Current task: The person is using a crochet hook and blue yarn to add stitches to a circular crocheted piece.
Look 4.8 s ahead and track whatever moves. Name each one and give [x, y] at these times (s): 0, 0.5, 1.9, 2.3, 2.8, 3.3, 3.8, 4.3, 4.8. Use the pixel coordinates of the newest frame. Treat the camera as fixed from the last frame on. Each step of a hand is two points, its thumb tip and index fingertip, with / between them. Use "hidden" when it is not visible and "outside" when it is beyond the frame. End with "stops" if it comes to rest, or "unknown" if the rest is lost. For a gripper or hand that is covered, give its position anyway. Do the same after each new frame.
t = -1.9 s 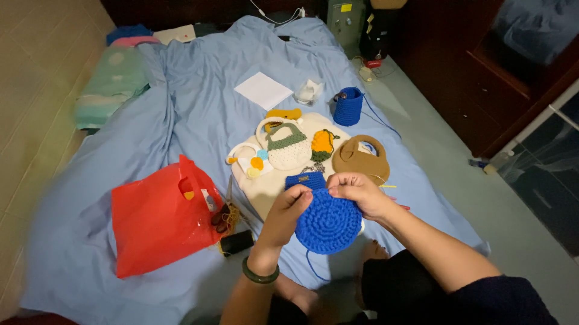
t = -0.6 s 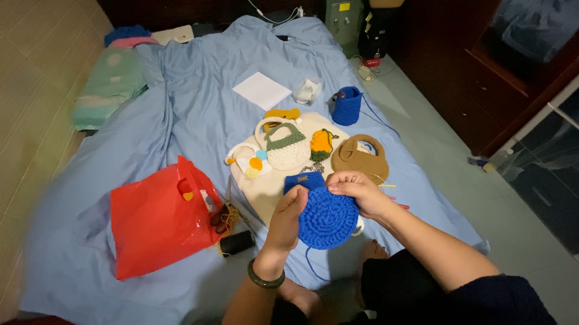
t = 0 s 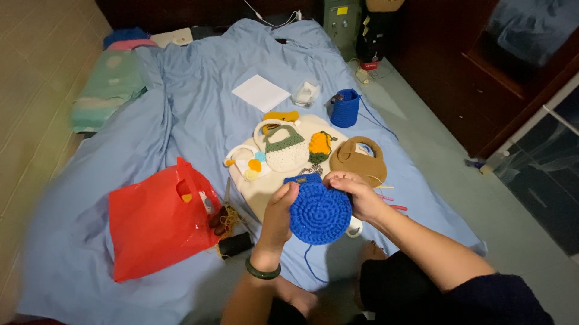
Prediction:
round blue crocheted piece: [320, 214] [322, 213] [330, 221] [318, 214] [313, 207] [317, 214] [319, 216] stops
left hand: [294, 184]/[304, 188] [298, 186]/[303, 199] [306, 189]/[300, 214] [293, 187]/[292, 208] [279, 188]/[284, 208] [275, 188]/[283, 211] [275, 188]/[282, 214] [282, 189]/[287, 214] [277, 184]/[288, 207]
right hand: [328, 179]/[321, 186] [334, 176]/[323, 185] [334, 181]/[318, 187] [327, 188]/[324, 181] [322, 188]/[322, 189] [329, 192]/[326, 196] [335, 193]/[331, 196] stops

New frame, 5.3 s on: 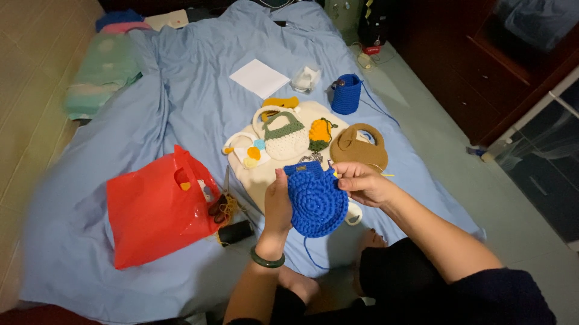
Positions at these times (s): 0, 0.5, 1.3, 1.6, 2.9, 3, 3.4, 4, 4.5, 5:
round blue crocheted piece: [318, 206] [312, 203] [314, 202] [313, 199] [314, 194] stops
left hand: [277, 157]/[299, 188] [266, 166]/[280, 187] [263, 167]/[280, 188] [264, 168]/[282, 188] [258, 173]/[278, 195] [256, 175]/[276, 196] [256, 178]/[276, 195] [257, 171]/[275, 193] stops
right hand: [336, 186]/[326, 183] [333, 185]/[326, 179] [331, 182]/[324, 180] [327, 173]/[326, 180] [343, 156]/[346, 182] [340, 157]/[345, 183] [339, 157]/[343, 180] [331, 155]/[336, 180] [328, 154]/[331, 180] [329, 150]/[330, 179]

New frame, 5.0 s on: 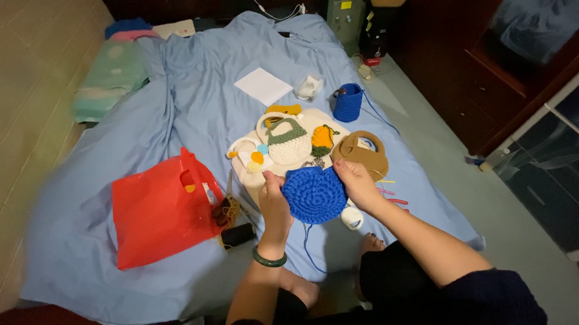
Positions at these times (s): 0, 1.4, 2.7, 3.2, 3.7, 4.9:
round blue crocheted piece: [315, 195] [323, 200] [320, 209] [318, 206] stops
yellow-handled crochet hook: hidden [343, 175] [325, 189] [328, 193] [326, 190] [323, 190]
left hand: [262, 172]/[278, 194] [311, 184]/[311, 192] [316, 194]/[300, 187] [307, 188]/[304, 192] [309, 191]/[305, 196] [316, 194]/[299, 188]
right hand: [332, 154]/[332, 181] [336, 179]/[332, 177] [321, 194]/[322, 197] stops

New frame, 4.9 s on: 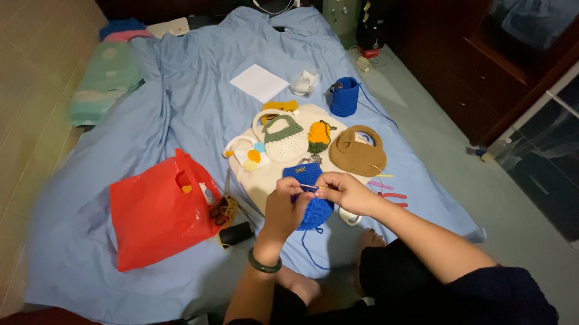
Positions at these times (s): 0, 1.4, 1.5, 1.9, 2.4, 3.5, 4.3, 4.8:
yellow-handled crochet hook: [319, 188] [331, 188] [331, 189] [332, 191] [334, 190] [343, 184] [338, 186] [334, 195]
left hand: [312, 193]/[296, 187] [296, 175]/[297, 199] [297, 176]/[293, 200] [300, 178]/[293, 202] [303, 180]/[296, 205] [309, 199]/[311, 183] [320, 216]/[314, 181] [312, 216]/[309, 184]
right hand: [314, 193]/[318, 196] [322, 205]/[320, 192] [323, 207]/[322, 195] [324, 209]/[323, 203] [328, 206]/[328, 201] [332, 201]/[336, 196] [340, 189]/[329, 183] [340, 193]/[327, 192]

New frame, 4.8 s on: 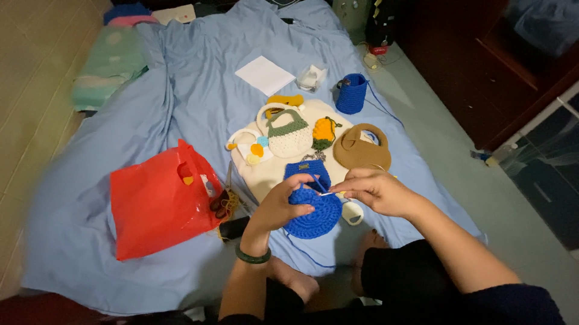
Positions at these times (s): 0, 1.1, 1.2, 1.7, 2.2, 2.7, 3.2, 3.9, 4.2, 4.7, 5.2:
round blue crocheted piece: [314, 212] [313, 184] [310, 185] [309, 185] [315, 218] [316, 206] [318, 205] [327, 226] [331, 229] [336, 204] [321, 232]
yellow-handled crochet hook: [338, 193] [326, 187] [323, 187] [327, 177] [325, 194] [322, 183] [322, 181] [350, 201] [346, 196] [344, 189] [349, 198]
left hand: [314, 214]/[312, 181] [312, 191]/[313, 177] [311, 190]/[308, 171] [317, 186]/[315, 172] [318, 210]/[312, 179] [318, 197]/[306, 170] [318, 189]/[298, 161] [332, 216]/[329, 182] [334, 220]/[332, 192] [334, 197]/[334, 173] [327, 221]/[329, 200]
right hand: [344, 192]/[331, 190] [336, 195]/[337, 192] [335, 197]/[332, 192] [331, 184]/[321, 166] [342, 193]/[331, 200] [347, 197]/[335, 195] [325, 187]/[323, 187] [349, 205]/[336, 202] [344, 200]/[329, 189] [344, 193]/[338, 186] [344, 202]/[345, 203]

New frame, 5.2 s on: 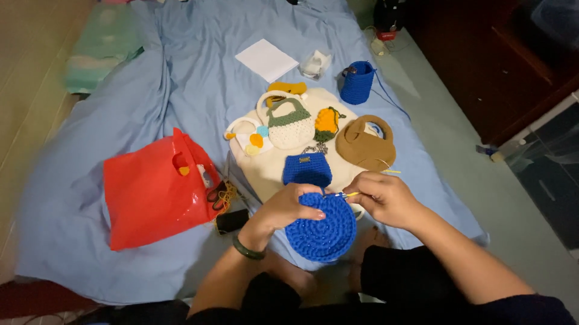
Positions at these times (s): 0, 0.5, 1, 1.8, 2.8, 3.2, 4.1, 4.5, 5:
round blue crocheted piece: [321, 228] [312, 246] [306, 246] [327, 204] [322, 265] [330, 247] [317, 219] [317, 215] [315, 210]
yellow-handled crochet hook: [351, 194] [352, 206] [346, 212] [331, 186] [365, 229] [348, 210] [332, 194] [328, 191] [323, 188]
left hand: [328, 217]/[330, 195] [316, 236]/[324, 217] [312, 236]/[321, 218] [323, 198]/[318, 170] [327, 252]/[339, 240] [332, 237]/[336, 225] [311, 184]/[305, 207] [313, 184]/[307, 207] [319, 193]/[312, 183]
right hand: [347, 198]/[347, 199] [345, 215]/[345, 213] [348, 215]/[353, 217] [336, 191]/[330, 185] [368, 225]/[367, 231] [352, 212]/[342, 212] [345, 197]/[336, 198] [339, 195]/[335, 198] [335, 197]/[332, 198]

